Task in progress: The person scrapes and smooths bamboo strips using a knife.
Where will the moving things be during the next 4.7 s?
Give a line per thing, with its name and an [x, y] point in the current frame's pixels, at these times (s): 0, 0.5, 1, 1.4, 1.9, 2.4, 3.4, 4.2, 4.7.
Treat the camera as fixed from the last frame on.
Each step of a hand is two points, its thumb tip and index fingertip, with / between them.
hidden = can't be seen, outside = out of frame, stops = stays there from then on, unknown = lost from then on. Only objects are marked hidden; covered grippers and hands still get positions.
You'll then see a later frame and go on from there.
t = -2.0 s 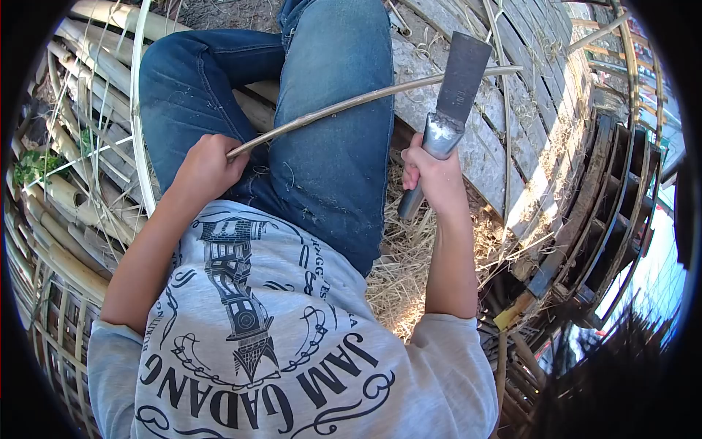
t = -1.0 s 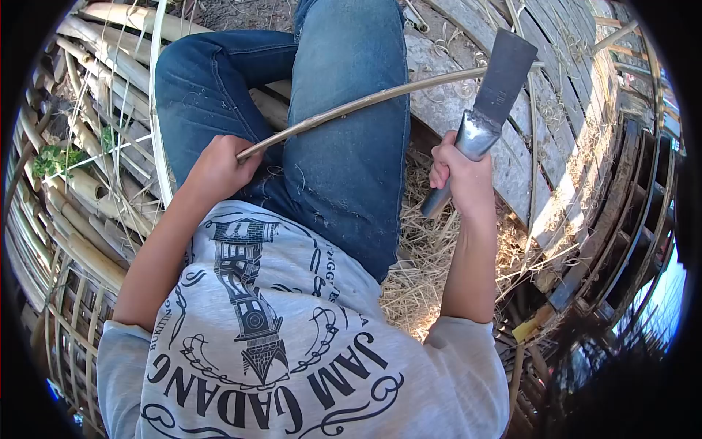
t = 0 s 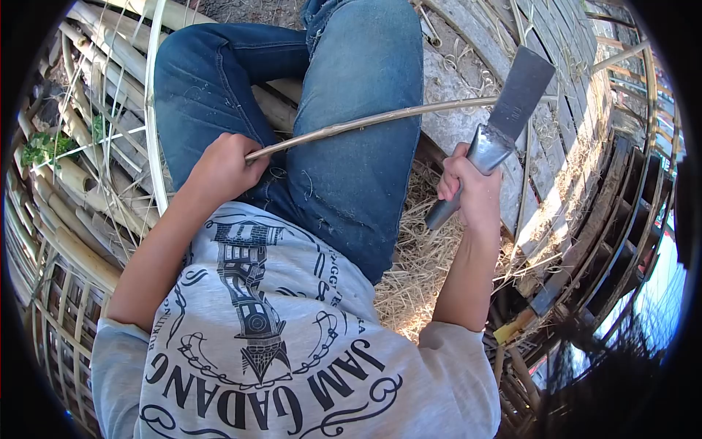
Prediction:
broad knife with metal handle: [494, 140] [502, 150] [493, 152] [460, 154] [462, 151] [453, 152] [457, 148] [440, 150] [422, 156]
right hand: [446, 160]/[454, 162] [455, 167]/[464, 168] [454, 166]/[463, 170] [422, 177]/[430, 178] [424, 173]/[431, 172] [420, 173]/[429, 175] [417, 171]/[427, 173] [406, 175]/[413, 178] [400, 179]/[410, 187]

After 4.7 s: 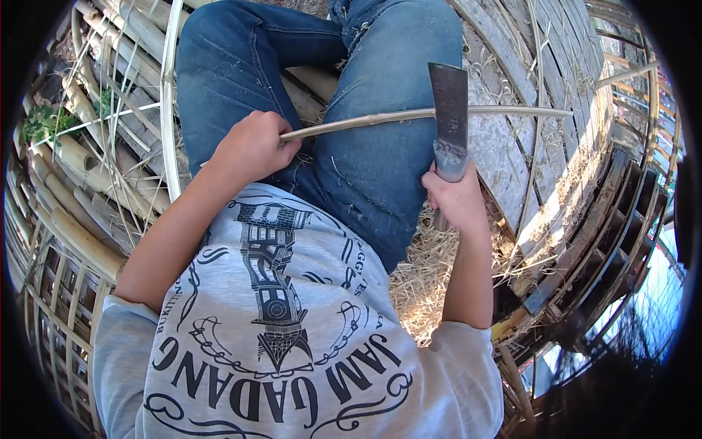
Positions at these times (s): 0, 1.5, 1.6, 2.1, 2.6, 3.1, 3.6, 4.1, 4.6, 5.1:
flat bamboo strip: [422, 114] [427, 105] [423, 97] [412, 91] [392, 106] [397, 107] [404, 107] [407, 111] stops
broad knife with metal handle: [451, 153] [450, 148] [445, 145] [509, 146] [504, 143] [462, 152] [483, 148] [504, 148] [494, 146] [450, 147]
left hand: [295, 142]/[285, 142] [320, 152]/[290, 152] [320, 150]/[300, 133] [307, 135]/[284, 129] [274, 131]/[273, 126] [275, 131]/[278, 130] [285, 128]/[273, 132] [280, 131]/[262, 135] unknown
right hand: [430, 172]/[438, 180] [427, 166]/[433, 179] [431, 166]/[437, 179] [491, 158]/[486, 160] [497, 147]/[481, 164] [467, 161]/[460, 177] [473, 150]/[459, 174] [481, 145]/[463, 170] [478, 143]/[457, 168] [440, 147]/[429, 172]

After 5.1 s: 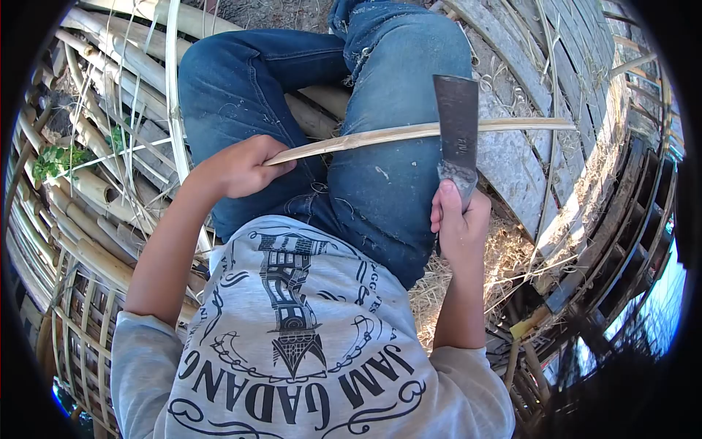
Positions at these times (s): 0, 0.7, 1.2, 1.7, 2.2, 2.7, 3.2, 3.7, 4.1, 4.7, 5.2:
flat bamboo strip: [417, 132] [413, 130] [416, 126] [414, 126] [418, 127] [417, 129] [416, 126] [420, 123] [413, 122] [428, 130] [428, 97]
broad knife with metal handle: [457, 176] [530, 167] [490, 163] [492, 171] [520, 173] [507, 182] [516, 173] [485, 179] [508, 170] [467, 171] [472, 147]
left hand: [291, 164]/[269, 170] [294, 170]/[264, 176] [295, 165]/[267, 174] [292, 165]/[271, 174] [293, 166]/[276, 173] [290, 165]/[271, 171] [291, 164]/[274, 172] [293, 161]/[275, 169] [290, 166]/[277, 172] [301, 172]/[300, 170] [297, 146]/[298, 144]
right hand: [447, 179]/[437, 201] [520, 171]/[500, 171] [472, 174]/[465, 184] [500, 175]/[477, 187] [513, 181]/[492, 190] [496, 186]/[482, 193] [504, 179]/[488, 185] [476, 188]/[468, 195] [489, 179]/[476, 185] [451, 176]/[448, 188] [444, 151]/[435, 169]

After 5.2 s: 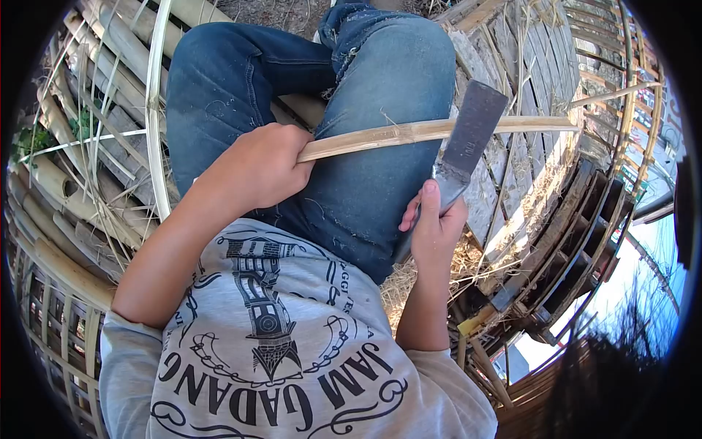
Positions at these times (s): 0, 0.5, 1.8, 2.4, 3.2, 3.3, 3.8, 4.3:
flat bamboo strip: [422, 132] [417, 143] [389, 136] [423, 128] [428, 137] [420, 135] [417, 145] [419, 147]
broad knife with metal handle: [452, 177] [454, 177] [435, 183] [429, 187] [444, 181] [442, 181] [472, 189] [478, 182]
left hand: [299, 160]/[296, 156] [313, 192]/[302, 165] [313, 199]/[295, 201] [314, 196]/[293, 184] [316, 211]/[290, 223] [314, 210]/[288, 223] [314, 205]/[286, 221] [317, 196]/[286, 218]
right hand: [430, 178]/[417, 191] [438, 178]/[425, 188] [424, 200]/[427, 189] [421, 208]/[426, 202] [429, 203]/[431, 196] [427, 199]/[432, 191] [447, 202]/[443, 204] [467, 192]/[486, 189]

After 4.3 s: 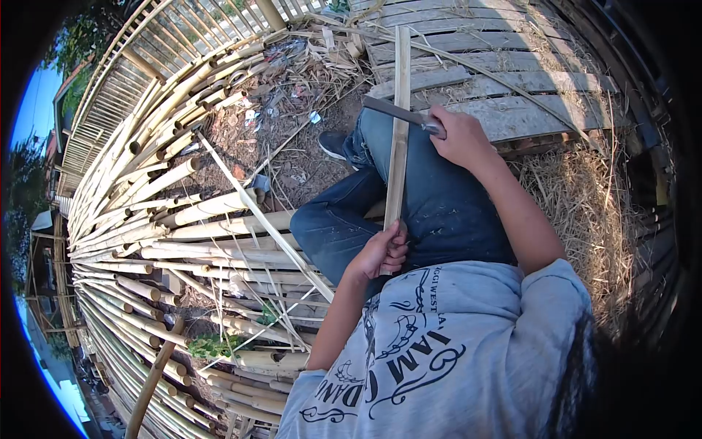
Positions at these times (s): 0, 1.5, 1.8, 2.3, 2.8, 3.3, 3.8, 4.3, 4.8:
flat bamboo strip: [399, 151] [380, 181] [385, 179] [387, 181] [395, 188] [396, 182] [414, 155] [402, 182] [394, 213]
broad knife with metal handle: [428, 123] [422, 129] [430, 118] [430, 120] [429, 127] [426, 127] [444, 144] [437, 147] [435, 149]
left hand: [395, 218]/[393, 242] [358, 263]/[353, 283] [362, 258]/[357, 272] [363, 256]/[360, 268] [360, 266]/[357, 271] [359, 258]/[356, 268] [380, 247]/[375, 251] [374, 280]/[367, 279] [362, 313]/[359, 315]
right hand: [434, 132]/[435, 118] [431, 133]/[430, 125] [428, 130]/[435, 129] [429, 121]/[442, 135] [427, 128]/[441, 141] [423, 131]/[439, 141] [443, 148]/[448, 139] [444, 150]/[444, 142] [442, 152]/[441, 144]

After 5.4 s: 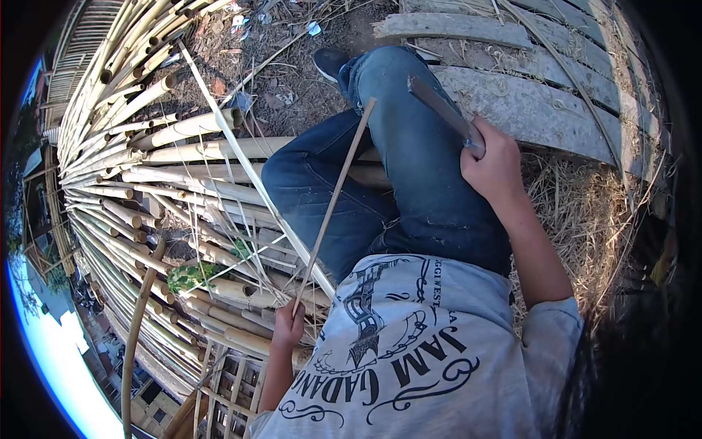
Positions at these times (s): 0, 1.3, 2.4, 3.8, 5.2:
flat bamboo strip: [333, 203] [378, 214] [401, 153] [408, 170] [396, 184]
broad knife with metal handle: [468, 133] [462, 123] [454, 126] [463, 153] [453, 161]
left hand: [303, 308]/[302, 311] [317, 328]/[319, 337] [341, 271]/[339, 290] [344, 261]/[341, 286] [352, 272]/[332, 271]
right hand: [470, 147]/[472, 131] [468, 139]/[469, 129] [469, 138]/[469, 133] [446, 170]/[478, 158] [431, 181]/[476, 162]

